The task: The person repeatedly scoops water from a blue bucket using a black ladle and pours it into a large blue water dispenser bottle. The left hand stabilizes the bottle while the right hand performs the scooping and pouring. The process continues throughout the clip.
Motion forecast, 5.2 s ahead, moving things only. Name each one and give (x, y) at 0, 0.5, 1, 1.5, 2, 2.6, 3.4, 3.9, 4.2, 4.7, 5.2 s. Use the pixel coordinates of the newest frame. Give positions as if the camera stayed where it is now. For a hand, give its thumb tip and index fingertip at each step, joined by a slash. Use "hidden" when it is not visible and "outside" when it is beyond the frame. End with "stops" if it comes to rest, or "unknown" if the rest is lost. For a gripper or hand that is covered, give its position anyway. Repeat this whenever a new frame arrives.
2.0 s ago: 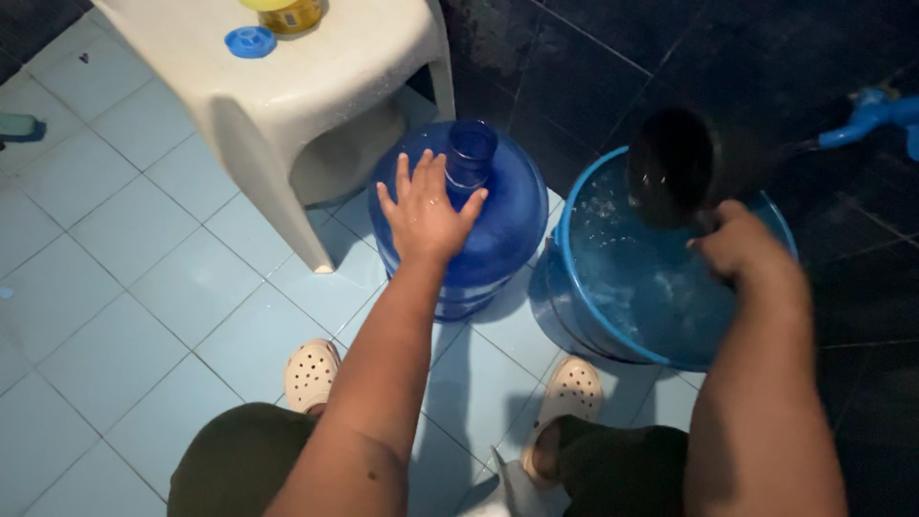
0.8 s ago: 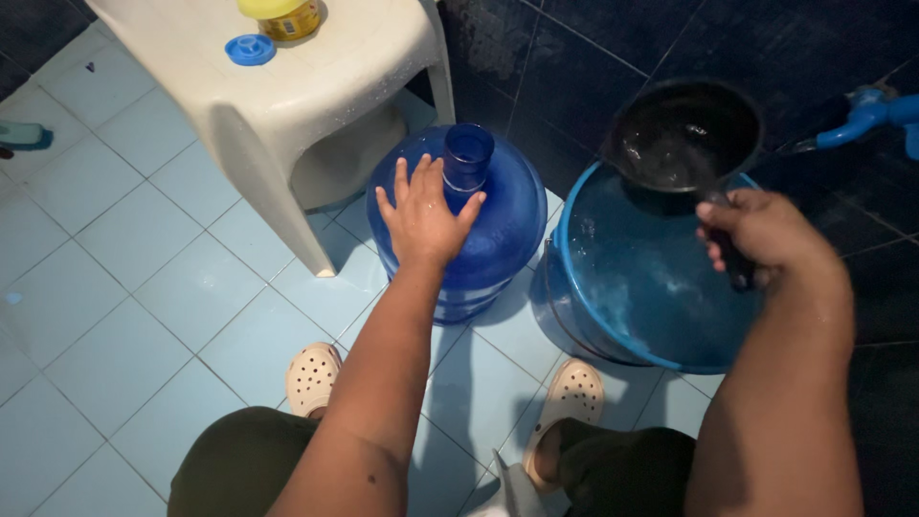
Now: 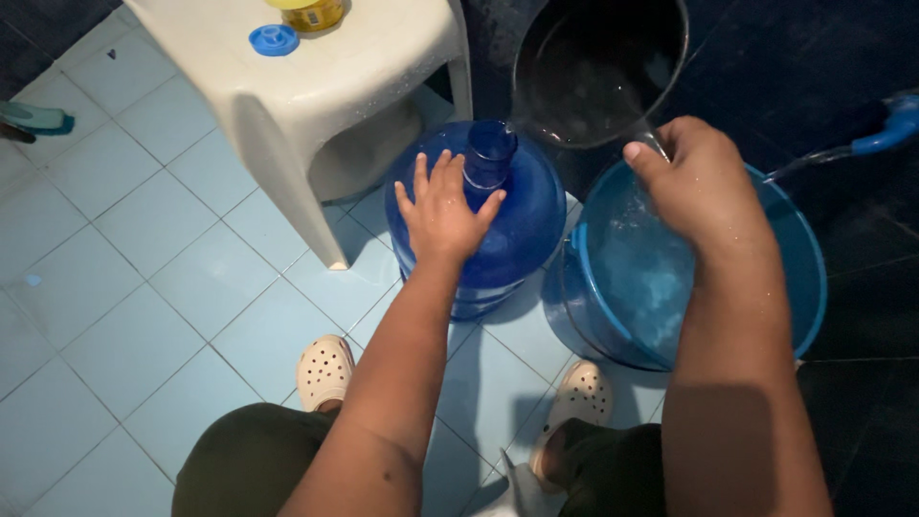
black plastic ladle: (603, 69) (612, 54) (605, 53) (599, 51) (599, 50) (600, 47) (612, 44) (607, 42) (604, 39) (664, 65) (694, 212)
right hand: (633, 143)/(653, 142) (646, 130)/(672, 126) (642, 131)/(668, 123) (635, 121)/(663, 112) (636, 116)/(665, 109) (637, 117)/(668, 104) (644, 112)/(676, 101) (635, 107)/(670, 86) (628, 104)/(668, 72) (683, 151)/(707, 141) (694, 273)/(709, 250)

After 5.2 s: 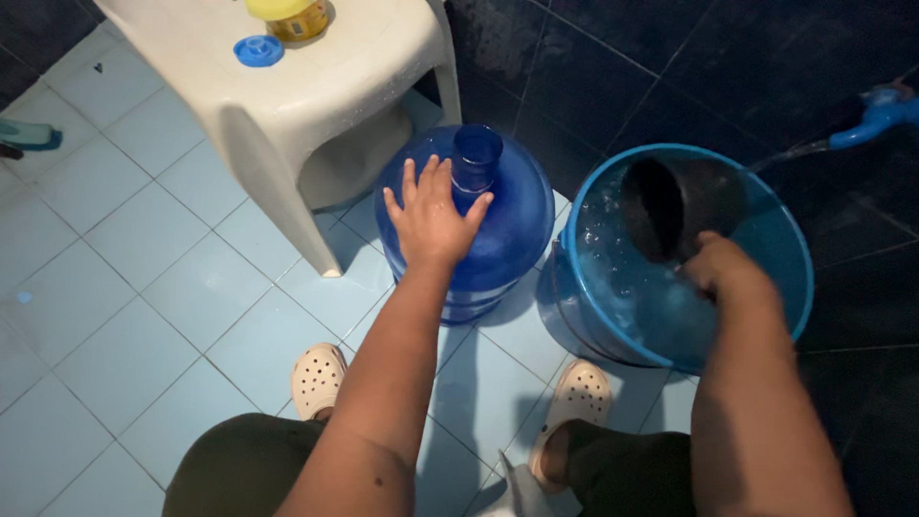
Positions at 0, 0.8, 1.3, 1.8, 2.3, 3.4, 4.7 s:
black plastic ladle: (681, 207) (691, 164) (640, 79) (576, 54) (587, 48) (590, 40) (579, 36)
right hand: (682, 266)/(697, 244) (723, 215)/(721, 229) (667, 162)/(673, 168) (612, 149)/(635, 140) (622, 143)/(648, 130) (621, 122)/(653, 104) (609, 115)/(644, 90)

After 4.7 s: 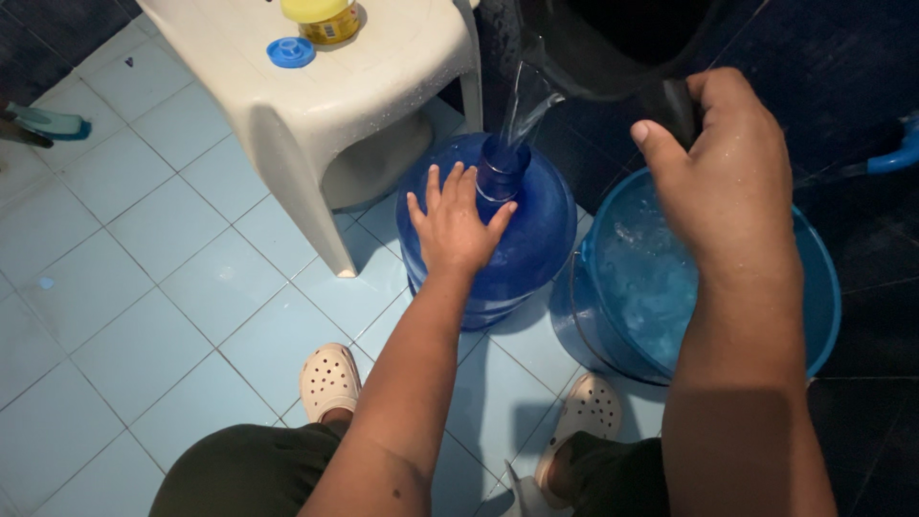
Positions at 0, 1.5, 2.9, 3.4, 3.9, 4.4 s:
black plastic ladle: (620, 43) (724, 189) (730, 153) (634, 77) (618, 69) (624, 60)
right hand: (646, 125)/(684, 101) (727, 258)/(747, 239) (744, 210)/(743, 222) (663, 172)/(667, 175) (653, 162)/(670, 155) (659, 154)/(680, 146)

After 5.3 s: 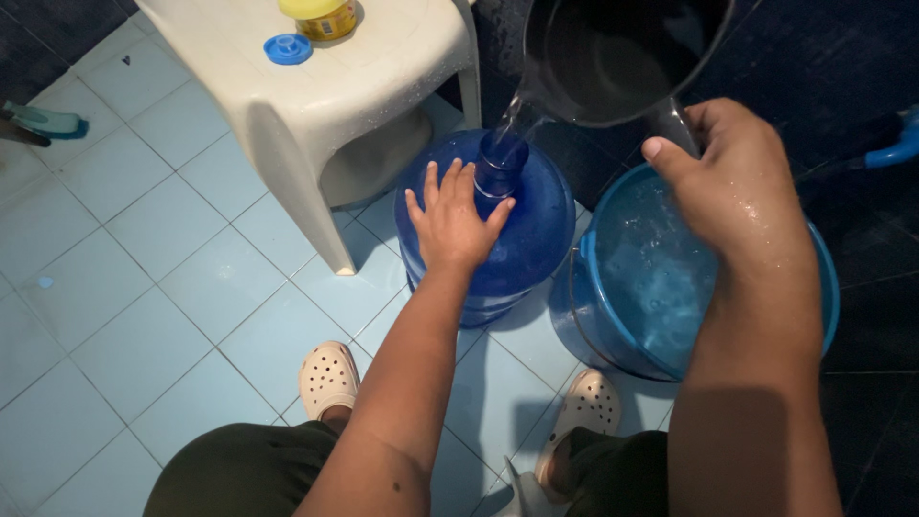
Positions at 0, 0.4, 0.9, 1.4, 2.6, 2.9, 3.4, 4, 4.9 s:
right hand: (660, 144)/(683, 130) (661, 140)/(688, 126) (664, 135)/(692, 116) (670, 128)/(704, 108) (662, 126)/(698, 106) (663, 126)/(699, 106) (663, 122)/(702, 97) (660, 123)/(702, 94) (641, 130)/(679, 99)

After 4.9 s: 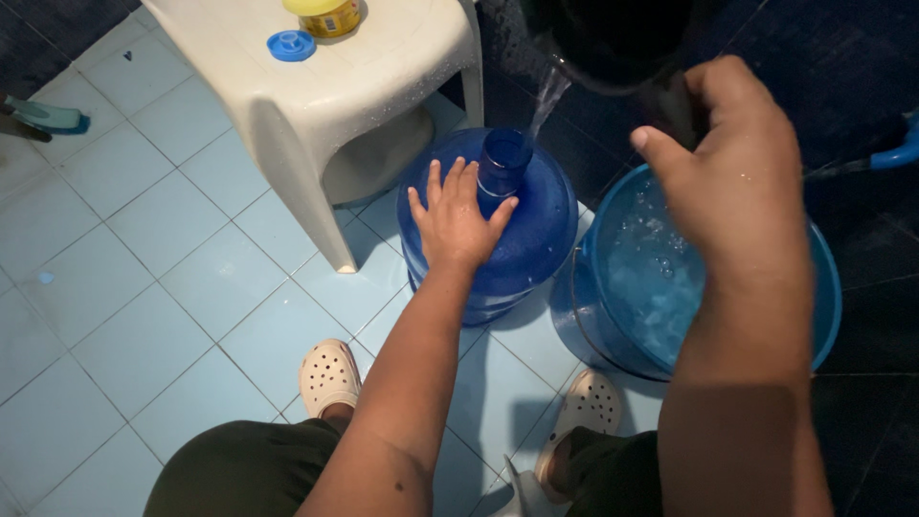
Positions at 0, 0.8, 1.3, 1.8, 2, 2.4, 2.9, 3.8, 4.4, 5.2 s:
black plastic ladle: (617, 40) (713, 210) (683, 226) (727, 163) (724, 118) (639, 69) (623, 64) (630, 56) stops
right hand: (643, 129)/(681, 98) (718, 274)/(739, 240) (682, 280)/(692, 269) (739, 224)/(736, 234) (732, 193)/(732, 200) (665, 159)/(680, 152) (653, 154)/(683, 139) (662, 150)/(692, 133) (661, 144)/(694, 119) (657, 141)/(689, 118)

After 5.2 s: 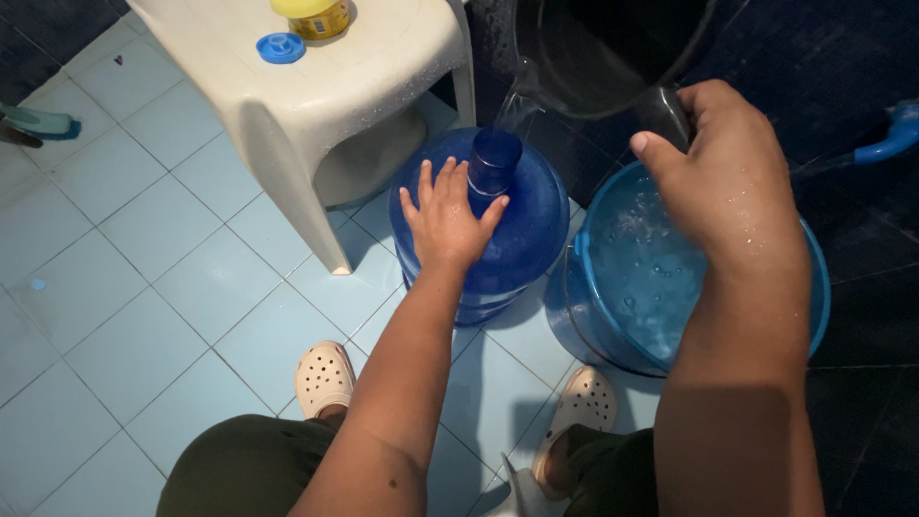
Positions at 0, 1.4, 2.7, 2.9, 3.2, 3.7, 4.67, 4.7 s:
black plastic ladle: (615, 49) (610, 47) (687, 167) (699, 210) (681, 219) (673, 219) (611, 75) (610, 75)
right hand: (644, 137)/(675, 113) (644, 138)/(682, 105) (705, 230)/(718, 221) (697, 266)/(719, 246) (674, 276)/(689, 261) (694, 256)/(696, 267) (647, 161)/(666, 158) (645, 161)/(666, 156)

